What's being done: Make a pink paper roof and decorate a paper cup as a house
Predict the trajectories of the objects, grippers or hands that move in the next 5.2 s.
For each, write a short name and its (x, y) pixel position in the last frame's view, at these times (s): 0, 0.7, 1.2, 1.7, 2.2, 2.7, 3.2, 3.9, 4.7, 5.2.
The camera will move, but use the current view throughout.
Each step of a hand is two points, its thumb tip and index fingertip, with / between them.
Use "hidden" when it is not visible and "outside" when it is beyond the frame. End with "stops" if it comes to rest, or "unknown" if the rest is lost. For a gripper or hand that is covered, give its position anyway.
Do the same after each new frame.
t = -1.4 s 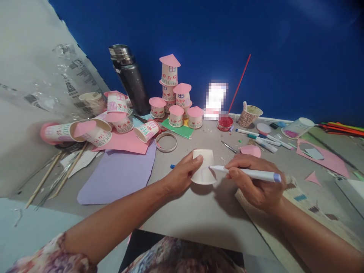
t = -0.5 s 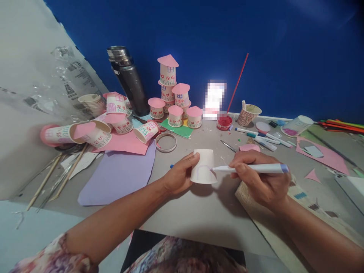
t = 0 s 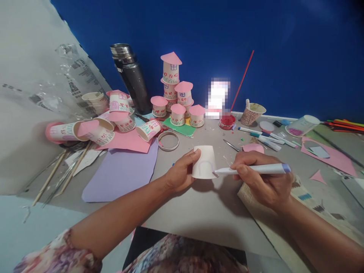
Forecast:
white marker with purple end: (252, 170) (246, 170) (240, 177) (243, 171) (243, 173) (246, 174) (247, 169) (246, 173) (242, 173) (241, 169)
right hand: (236, 165)/(234, 176) (232, 167)/(228, 174) (226, 175)/(224, 183) (228, 168)/(226, 170) (228, 170)/(226, 176) (229, 170)/(229, 178) (231, 167)/(230, 174) (229, 168)/(228, 178) (227, 170)/(227, 180) (226, 169)/(224, 176)

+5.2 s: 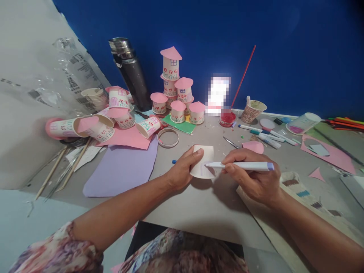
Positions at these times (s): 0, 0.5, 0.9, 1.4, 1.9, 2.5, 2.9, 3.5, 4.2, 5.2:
white paper cup: (203, 162) (203, 161) (203, 161) (203, 161) (203, 161) (203, 158) (202, 157) (202, 152) (206, 152) (208, 157)
white marker with purple end: (239, 165) (240, 169) (245, 167) (242, 168) (239, 170) (252, 148) (233, 145) (223, 144) (227, 145) (235, 162)
blue marker cap: (174, 162) (174, 162) (174, 162) (174, 162) (174, 162) hidden hidden hidden hidden (193, 172)
left hand: (206, 149)/(209, 153) (206, 148)/(208, 153) (203, 147)/(207, 152) (204, 147)/(208, 151) (205, 148)/(207, 154) (201, 143)/(208, 148) (199, 141)/(208, 146) (196, 138)/(203, 142) (202, 149)/(201, 134) (195, 176)/(190, 174)
right hand: (225, 165)/(223, 172) (226, 165)/(224, 174) (229, 162)/(228, 171) (227, 163)/(226, 173) (223, 166)/(223, 176) (241, 143)/(235, 144) (225, 144)/(220, 139) (218, 149)/(213, 137) (220, 145)/(215, 138) (225, 162)/(224, 165)

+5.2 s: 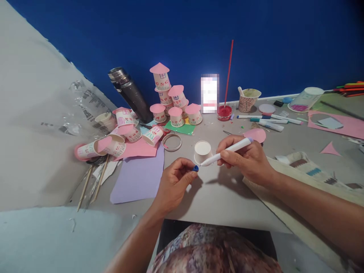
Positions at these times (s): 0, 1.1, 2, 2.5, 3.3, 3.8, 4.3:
white paper cup: (202, 152) (203, 145) (204, 149) (204, 152) stops
white marker with purple end: (226, 152) (242, 124) (243, 130) (236, 140) (235, 142) (235, 143) (233, 146)
blue marker cap: (196, 168) hidden (173, 158) stops
left hand: (198, 172)/(194, 170) (198, 133)/(201, 133) (199, 140)/(203, 139) (202, 141)/(209, 142) stops
right hand: (216, 153)/(219, 157) (239, 114)/(238, 123) (237, 122)/(237, 128) (227, 139)/(225, 142) (225, 142)/(223, 144) (226, 142)/(223, 146) (226, 145)/(223, 150)

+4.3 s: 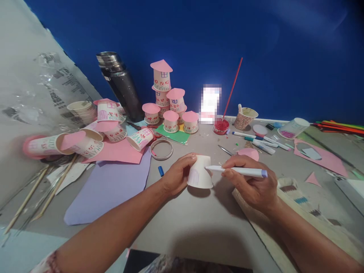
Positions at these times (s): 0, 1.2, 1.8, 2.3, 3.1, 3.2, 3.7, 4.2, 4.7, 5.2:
white marker with purple end: (237, 171) (240, 166) (241, 165) (240, 168) (238, 175) (237, 174) (241, 172) (246, 169) (244, 170) (239, 175)
right hand: (227, 167)/(225, 173) (230, 161)/(227, 165) (231, 162)/(227, 166) (230, 164)/(226, 170) (227, 170)/(224, 175) (225, 171)/(221, 175) (230, 167)/(227, 175) (234, 164)/(231, 173) (234, 165)/(230, 175) (228, 169)/(226, 176)

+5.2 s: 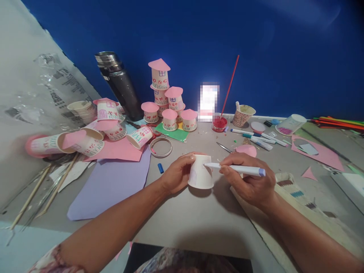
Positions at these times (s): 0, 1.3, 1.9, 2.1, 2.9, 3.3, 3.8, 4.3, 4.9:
white marker with purple end: (235, 168) (236, 167) (238, 165) (237, 168) (241, 164) (240, 166) (243, 165) (238, 168) (243, 164)
right hand: (224, 163)/(223, 170) (227, 162)/(225, 173) (229, 160)/(224, 170) (227, 162)/(225, 172) (231, 159)/(228, 169) (229, 161)/(228, 172) (232, 160)/(229, 169) (227, 162)/(224, 170) (232, 159)/(229, 168)

